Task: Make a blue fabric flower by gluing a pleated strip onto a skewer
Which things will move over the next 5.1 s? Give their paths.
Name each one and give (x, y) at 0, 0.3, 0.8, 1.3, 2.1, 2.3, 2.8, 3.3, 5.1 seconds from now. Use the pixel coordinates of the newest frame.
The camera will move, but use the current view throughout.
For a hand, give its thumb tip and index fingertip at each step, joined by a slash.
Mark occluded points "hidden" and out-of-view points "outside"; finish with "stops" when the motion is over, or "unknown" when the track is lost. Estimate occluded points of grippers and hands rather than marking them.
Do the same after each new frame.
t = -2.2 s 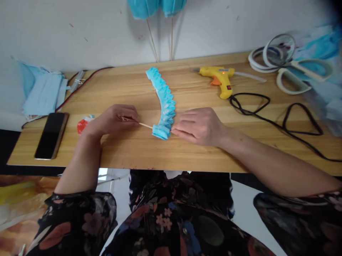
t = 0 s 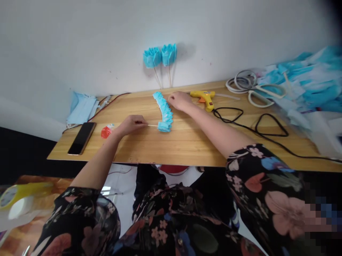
blue pleated fabric strip attached to a wooden skewer: (166, 114) (166, 114) (164, 103) (164, 102) (163, 101) (163, 101) (163, 101) (163, 101) (166, 107)
left hand: (148, 125)/(145, 127) (148, 125)/(146, 127) (147, 117)/(145, 119) (147, 118)/(145, 121) stops

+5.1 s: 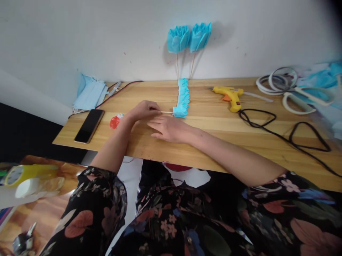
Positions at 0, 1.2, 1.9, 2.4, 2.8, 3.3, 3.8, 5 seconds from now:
left hand: (160, 113)/(158, 115) (157, 111)/(158, 106) (143, 127)/(146, 122) (151, 140)/(155, 134) (136, 142)/(140, 138) (124, 176)/(119, 165) (143, 194)/(144, 192) (158, 116)/(156, 115)
right hand: (151, 133)/(150, 129) (195, 91)/(192, 101) (193, 94)/(191, 103) (192, 95)/(191, 104) (191, 95)/(190, 104) (193, 94)/(191, 103) (194, 93)/(192, 102) (205, 81)/(194, 96)

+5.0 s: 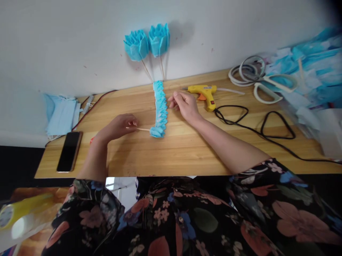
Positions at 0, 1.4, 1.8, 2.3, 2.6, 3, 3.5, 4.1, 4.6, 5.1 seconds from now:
right hand: (174, 89)/(169, 102) (174, 90)/(169, 103) (172, 90)/(169, 103) (172, 90)/(169, 103) (172, 90)/(169, 103) (172, 91)/(169, 104) (172, 91)/(168, 103) (171, 94)/(167, 106) (159, 115)/(158, 124) (158, 117)/(163, 124)

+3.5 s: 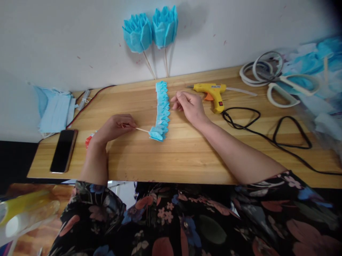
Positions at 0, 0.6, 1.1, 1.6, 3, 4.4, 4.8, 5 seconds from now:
wooden skewer with a pointed blue fabric tip: hidden hidden hidden hidden hidden hidden (246, 67) (243, 88)
right hand: (176, 89)/(172, 103) (175, 93)/(170, 106) (162, 117)/(160, 126) (160, 119)/(165, 125) (275, 93)/(277, 81) unknown

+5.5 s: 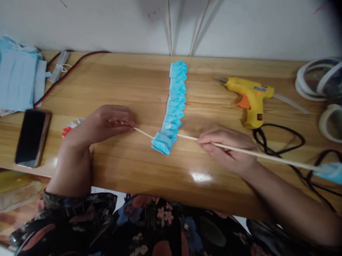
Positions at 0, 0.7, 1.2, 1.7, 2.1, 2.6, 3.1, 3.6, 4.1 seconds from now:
wooden skewer with a pointed blue fabric tip: (278, 160) (258, 162) (264, 142) (256, 148) (255, 145) (254, 144) (257, 138) stops
right hand: (203, 144)/(195, 146) (197, 147)/(184, 145) (207, 138)/(196, 136) (204, 142)/(193, 139) (205, 141)/(193, 140) (202, 141)/(191, 142) (206, 136)/(196, 139) stops

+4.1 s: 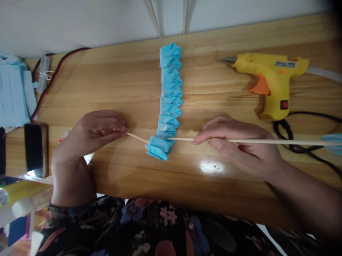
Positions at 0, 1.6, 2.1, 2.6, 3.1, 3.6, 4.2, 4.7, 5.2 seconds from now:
blue pleated fabric strip attached to a wooden skewer: (170, 102) (168, 105) (164, 104) (161, 104) (167, 107) (167, 112) (168, 109) (166, 110) (165, 113)
wooden skewer with a pointed blue fabric tip: (281, 142) (292, 144) (285, 112) hidden hidden hidden hidden hidden hidden
right hand: (207, 141)/(192, 145) (204, 139)/(190, 144) (245, 119)/(209, 141) unknown

